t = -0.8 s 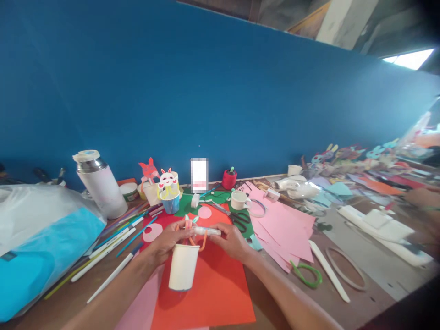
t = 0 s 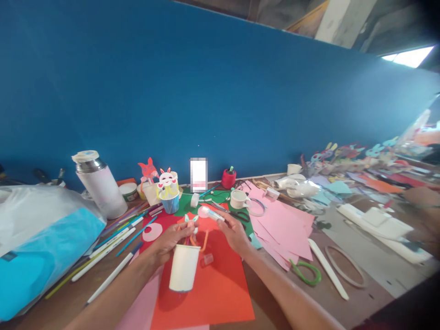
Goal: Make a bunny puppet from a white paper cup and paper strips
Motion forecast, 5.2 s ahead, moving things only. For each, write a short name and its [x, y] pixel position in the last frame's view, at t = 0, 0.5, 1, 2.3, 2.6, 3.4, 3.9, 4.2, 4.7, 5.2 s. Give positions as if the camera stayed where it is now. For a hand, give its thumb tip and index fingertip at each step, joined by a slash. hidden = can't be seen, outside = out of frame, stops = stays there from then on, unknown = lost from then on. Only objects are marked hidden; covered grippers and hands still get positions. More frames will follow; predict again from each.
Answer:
white paper cup with orange straws: [184, 268] [192, 265] [192, 255] [189, 258] [189, 257] [192, 258] stops
white glue stick: [214, 214] [200, 220] [193, 217] stops
left hand: [197, 228]/[199, 225] [197, 227]/[201, 224] [194, 224]/[197, 221] stops
right hand: [219, 220]/[214, 213] [207, 229]/[207, 225] [224, 280]/[226, 275] [221, 207]/[223, 210] [212, 215]/[210, 223] [200, 225]/[202, 231] [199, 225]/[202, 231] [204, 220]/[201, 234] [204, 221]/[203, 234] [203, 223]/[204, 232]

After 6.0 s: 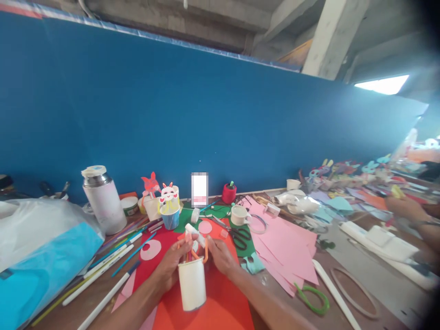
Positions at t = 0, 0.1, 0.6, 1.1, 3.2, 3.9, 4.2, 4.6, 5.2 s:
white paper cup with orange straws: [192, 284] [192, 282] [193, 282] [186, 295] [184, 306] stops
white glue stick: [195, 233] [195, 231] [195, 231] [215, 225] [205, 244] [205, 244] [203, 243] stops
left hand: [194, 242]/[198, 236] [194, 240]/[198, 236] [193, 240]/[198, 235] [202, 250]/[206, 252] [203, 269]/[201, 267] stops
right hand: [208, 237]/[207, 254] [204, 242]/[206, 250] [203, 243]/[203, 243] [223, 223]/[220, 224] [206, 254]/[202, 247] [205, 255]/[203, 250] [204, 253]/[201, 246] [202, 256]/[199, 250] [202, 252]/[200, 247]

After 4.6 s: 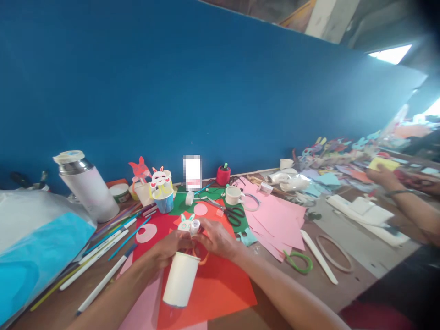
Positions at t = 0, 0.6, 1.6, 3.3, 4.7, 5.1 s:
white paper cup with orange straws: [181, 280] [181, 278] [183, 277] [182, 277] [178, 261] [188, 266]
white glue stick: [195, 226] [194, 224] [198, 222] [197, 223] [214, 208] [208, 207]
left hand: [197, 245]/[196, 247] [198, 246]/[196, 245] [198, 245]/[195, 244] [198, 244]/[198, 242] [187, 223]/[189, 220] [194, 226]/[198, 220]
right hand: [196, 235]/[194, 230] [196, 232]/[194, 228] [199, 231]/[196, 227] [199, 232]/[197, 227] [217, 212]/[216, 206] [214, 211]/[214, 212]

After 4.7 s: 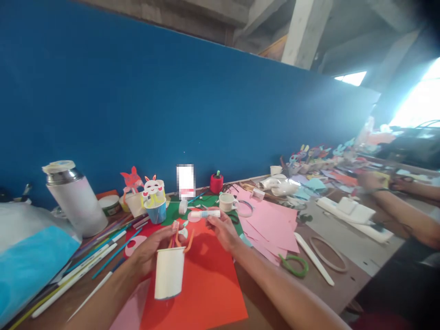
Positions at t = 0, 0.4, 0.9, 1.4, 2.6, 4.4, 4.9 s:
white paper cup with orange straws: [169, 272] [179, 276] [185, 276] [183, 267] [187, 269] stops
white glue stick: [206, 214] [200, 212] [185, 224] [181, 221] [183, 223] stops
left hand: [178, 230]/[182, 228] [186, 232]/[190, 226] [189, 234]/[194, 227] [185, 229]/[189, 224] [185, 230]/[189, 225] stops
right hand: [209, 217]/[209, 212] [207, 217]/[206, 218] [189, 235]/[192, 227] [198, 224]/[192, 238] [198, 224]/[193, 241] unknown

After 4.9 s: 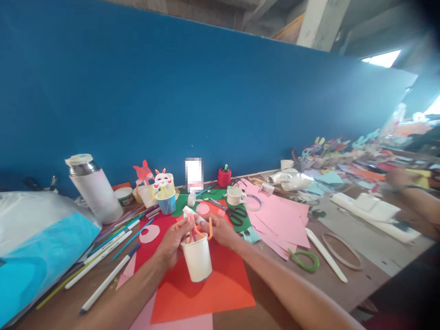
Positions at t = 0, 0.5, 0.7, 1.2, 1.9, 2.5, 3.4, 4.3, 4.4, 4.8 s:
white paper cup with orange straws: [197, 258] [196, 256] [197, 255] [195, 254] [177, 265] [172, 277] [180, 278] [184, 256] [179, 251] [166, 252]
white glue stick: [195, 216] [194, 215] [193, 216] [197, 213] [197, 222] [198, 235] [203, 234] [205, 225] stops
clear glue stick cap: [221, 213] [221, 213] [221, 213] [221, 213] [216, 209] [206, 220] [206, 221] hidden hidden hidden
left hand: [195, 221]/[200, 218] [193, 221]/[198, 216] [193, 221]/[197, 216] [193, 218]/[198, 216] [189, 226]/[197, 222] [190, 236]/[196, 236] [196, 233]/[201, 234] [189, 224]/[195, 218] [184, 220]/[188, 217] [168, 217]/[169, 215]
right hand: [202, 221]/[204, 227] [199, 225]/[205, 228] [204, 219]/[202, 230] [200, 223]/[205, 227] [215, 211]/[213, 207] [208, 220]/[203, 217] [208, 216]/[204, 215] [213, 207]/[213, 212] [209, 204]/[209, 208] [202, 209]/[201, 210]

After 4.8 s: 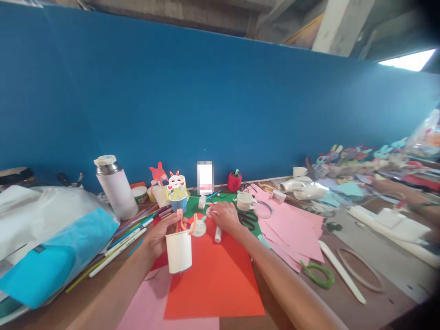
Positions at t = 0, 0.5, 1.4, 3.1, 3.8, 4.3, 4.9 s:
white paper cup with orange straws: [179, 251] [169, 250] [147, 249] [155, 270] [166, 289] [168, 289] [171, 303]
white paper bunny face: [199, 227] [196, 230] [199, 221] [199, 221] [202, 220] [192, 217] [172, 230]
pink paper sheet with cut-out holes: [148, 304] [148, 304] outside outside stops
red-orange paper sheet: [214, 270] [214, 270] [214, 248] [213, 259] stops
right hand: [213, 212]/[211, 212] [197, 223]/[204, 224] [171, 300]/[162, 274] [196, 235]/[197, 239] [204, 221]/[211, 217] [199, 213]/[199, 211] [179, 224]/[184, 224]

